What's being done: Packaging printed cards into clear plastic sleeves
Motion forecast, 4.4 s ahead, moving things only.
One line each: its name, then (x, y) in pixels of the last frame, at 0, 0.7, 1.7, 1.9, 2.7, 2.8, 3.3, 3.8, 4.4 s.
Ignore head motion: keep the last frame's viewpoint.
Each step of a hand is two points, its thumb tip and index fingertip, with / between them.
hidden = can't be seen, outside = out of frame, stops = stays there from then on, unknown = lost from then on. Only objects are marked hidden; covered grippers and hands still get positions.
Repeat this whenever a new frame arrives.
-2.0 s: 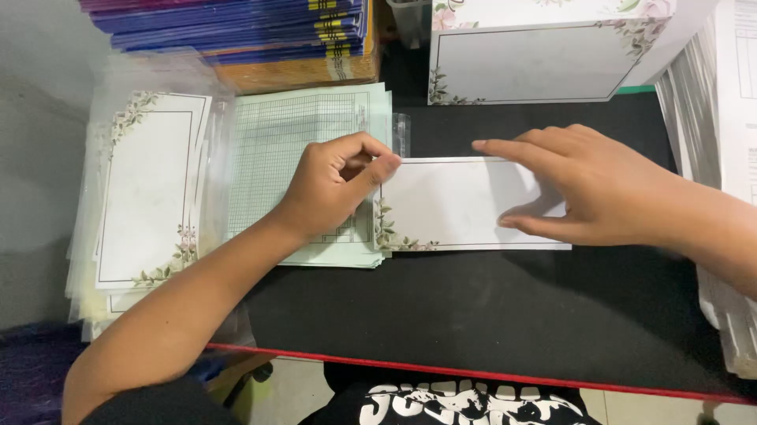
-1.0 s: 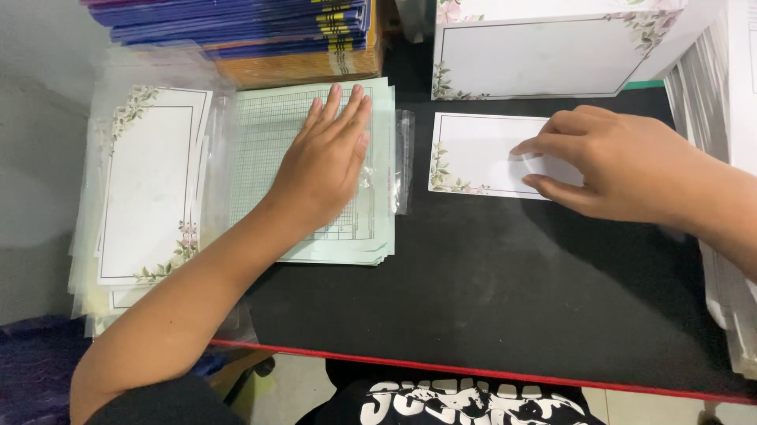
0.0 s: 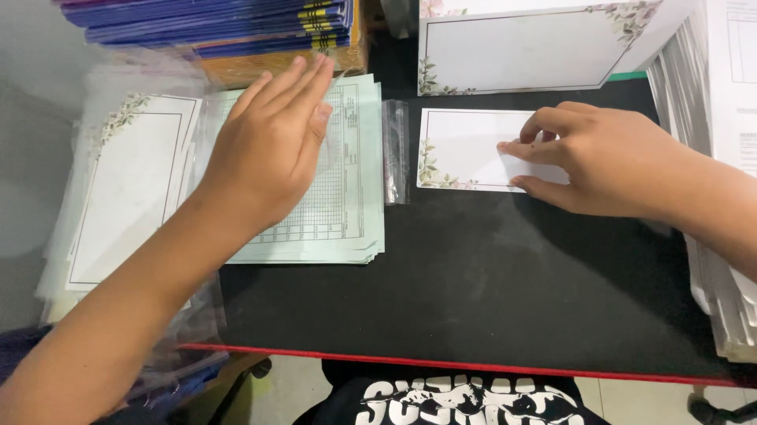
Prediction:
clear plastic sleeve: (290, 148) (332, 188) (452, 271) (431, 250) (463, 178) (463, 178) (458, 173) (447, 156) (531, 174)
left hand: (325, 111)/(330, 61) (425, 146)/(458, 79) (521, 286)/(557, 251) (514, 235)/(548, 212) (513, 208)/(521, 120) (509, 217)/(516, 123) (509, 253)/(516, 110) (465, 168)/(485, 152) (415, 172)/(423, 180)
right hand: (522, 180)/(504, 150) (644, 9)/(666, 3) (654, 7)/(669, 1) (669, 5)/(678, 14) (530, 154)/(509, 170) (531, 153)/(510, 168) (585, 156)/(494, 108) (544, 176)/(547, 57) (620, 120)/(598, 118)

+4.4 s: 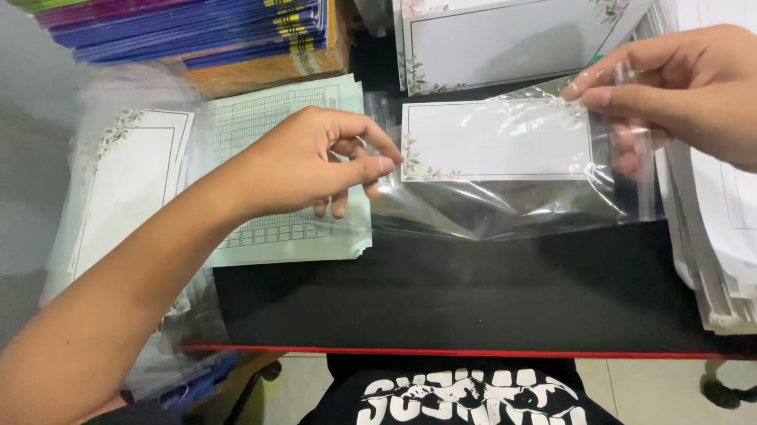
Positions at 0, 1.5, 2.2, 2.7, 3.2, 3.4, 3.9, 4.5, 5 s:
white floral-bordered card: (496, 141) (496, 141) (496, 141) (496, 141) (496, 141) (496, 141) (494, 143) (495, 142) (507, 92)
clear plastic sleeve: (503, 159) (475, 176) (479, 197) (472, 201) (473, 208) (476, 213) (426, 210) (383, 216) (371, 218)
left hand: (388, 164)/(398, 172) (373, 210)/(356, 125) (346, 214)/(367, 194) (460, 242)/(462, 164) (432, 253)/(432, 173) (429, 259)/(429, 182) (381, 255)/(381, 176) (335, 248)/(340, 177) (392, 245)/(407, 186)
right hand: (588, 101)/(567, 101) (554, 245)/(535, 166) (564, 257)/(536, 173) (496, 252)/(474, 166) (538, 261)/(534, 144) (534, 236)/(534, 147) (499, 148)/(498, 91) (503, 144)/(521, 104) (545, 64)/(549, 53)

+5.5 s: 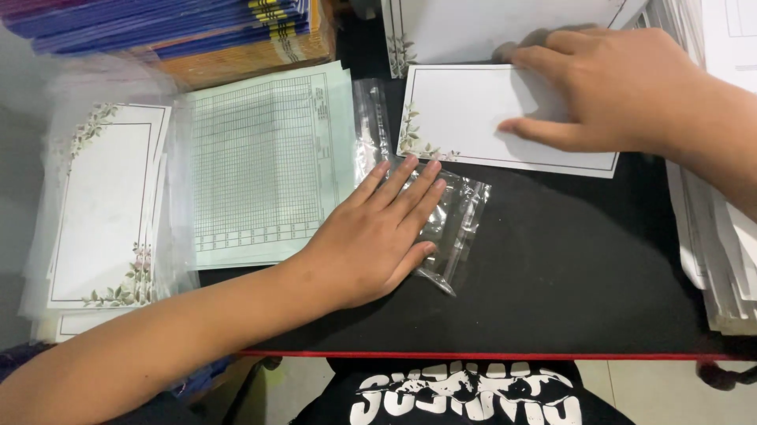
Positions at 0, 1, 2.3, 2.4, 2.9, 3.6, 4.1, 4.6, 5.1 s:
white floral-bordered card: (511, 118) (521, 134) (500, 172) (500, 171) (501, 169) (498, 159) (487, 153) (481, 147) (482, 130)
clear plastic sleeve: (364, 207) (306, 166) (304, 172) (305, 173) (304, 174) (307, 170) (323, 157) (373, 148) (413, 119)
left hand: (436, 249)/(443, 184) (394, 210)/(369, 109) (402, 226)/(391, 136) (402, 227)/(395, 138) (392, 198)/(382, 179) (385, 183)/(385, 178) (383, 169)/(380, 167) (429, 175)/(420, 173) (439, 167)/(469, 146)
right hand: (506, 132)/(508, 48) (517, 103)/(515, 103) (511, 213)/(478, 128) (505, 210)/(491, 117) (509, 198)/(530, 119) (504, 126)/(498, 116) (509, 100)/(501, 125) (506, 95)/(496, 120) (514, 79)/(503, 102)

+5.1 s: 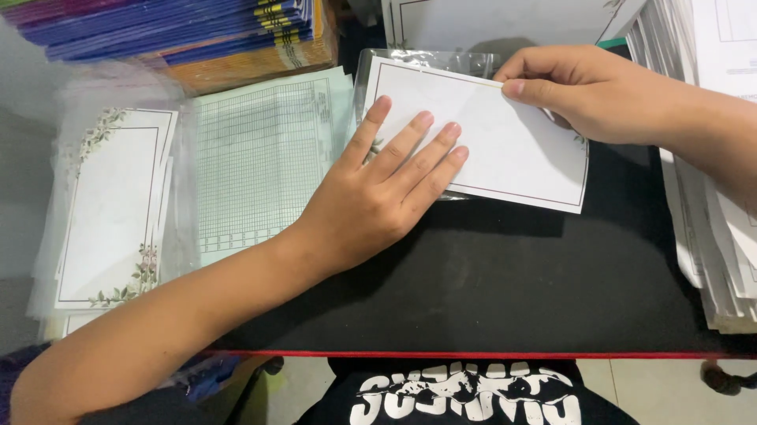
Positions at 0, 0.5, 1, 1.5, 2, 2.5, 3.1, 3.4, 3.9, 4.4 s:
white floral-bordered card: (475, 135) (478, 137) (473, 143) (487, 156) (499, 153) (472, 154) (445, 132) (438, 132) (434, 104) (412, 122)
clear plastic sleeve: (408, 124) (402, 126) (396, 130) (413, 143) (427, 136) (399, 137) (374, 123) (385, 128) (409, 110) (398, 131)
left hand: (434, 170)/(463, 149) (417, 167)/(444, 151) (417, 179)/(435, 165) (442, 205)/(460, 187) (454, 204)/(470, 184) (427, 186)/(441, 174) (383, 150)/(403, 140) (401, 162)/(426, 147) (479, 150)/(497, 126) (443, 145)/(471, 125)
right hand: (507, 85)/(497, 108) (508, 86)/(499, 110) (510, 100)/(493, 118) (500, 100)/(479, 111) (502, 78)/(489, 95) (515, 73)/(505, 66) (509, 193)/(473, 91) (506, 187)/(477, 81) (499, 165)/(495, 40) (513, 88)/(520, 68)

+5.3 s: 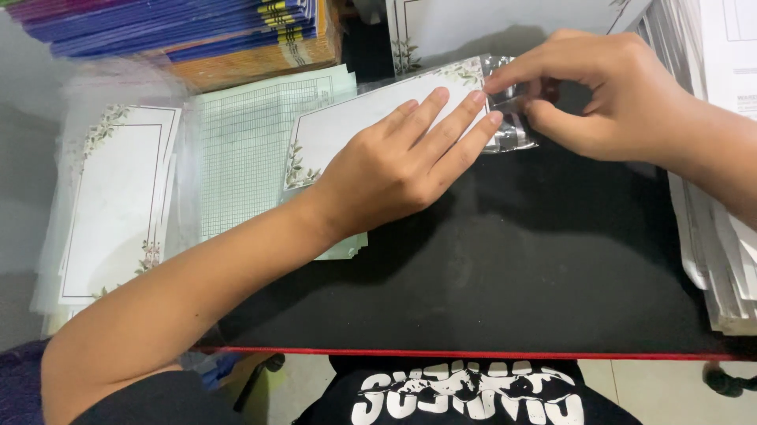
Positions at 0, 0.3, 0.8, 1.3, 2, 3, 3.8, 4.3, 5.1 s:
white floral-bordered card: (393, 124) (381, 118) (383, 139) (400, 151) (441, 154) (440, 129) (441, 139) (442, 141) (432, 151)
clear plastic sleeve: (405, 124) (395, 118) (403, 134) (420, 144) (469, 145) (445, 126) (448, 135) (449, 133) (442, 141)
left hand: (461, 143)/(494, 120) (452, 128)/(485, 101) (463, 146)/(500, 121) (501, 177)/(531, 128) (409, 119)/(419, 109) (398, 121)/(405, 107) (400, 123)/(402, 118) stops
right hand: (531, 99)/(489, 87) (517, 108)/(474, 78) (527, 102)/(483, 85) (514, 88)/(487, 85) (541, 52)/(540, 54) (535, 45)/(506, 24) (533, 49)/(509, 18) (527, 49)/(505, 46) (526, 57)/(500, 64)

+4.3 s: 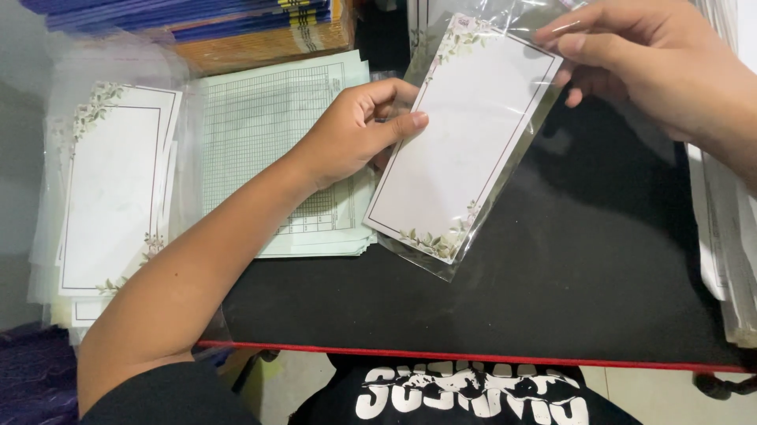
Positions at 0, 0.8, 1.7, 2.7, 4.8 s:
white floral-bordered card: (465, 139) (453, 150) (469, 135) (481, 188) (531, 103)
clear plastic sleeve: (473, 132) (464, 139) (473, 128) (480, 170) (535, 100)
left hand: (424, 121)/(424, 116) (424, 119)/(425, 117) (425, 131)/(400, 131) (418, 105)/(423, 71) (404, 123)/(343, 50)
right hand: (562, 46)/(537, 42) (558, 54)/(529, 61) (577, 34)/(571, 52) (534, 89)/(504, 59) (635, 29)/(620, 1)

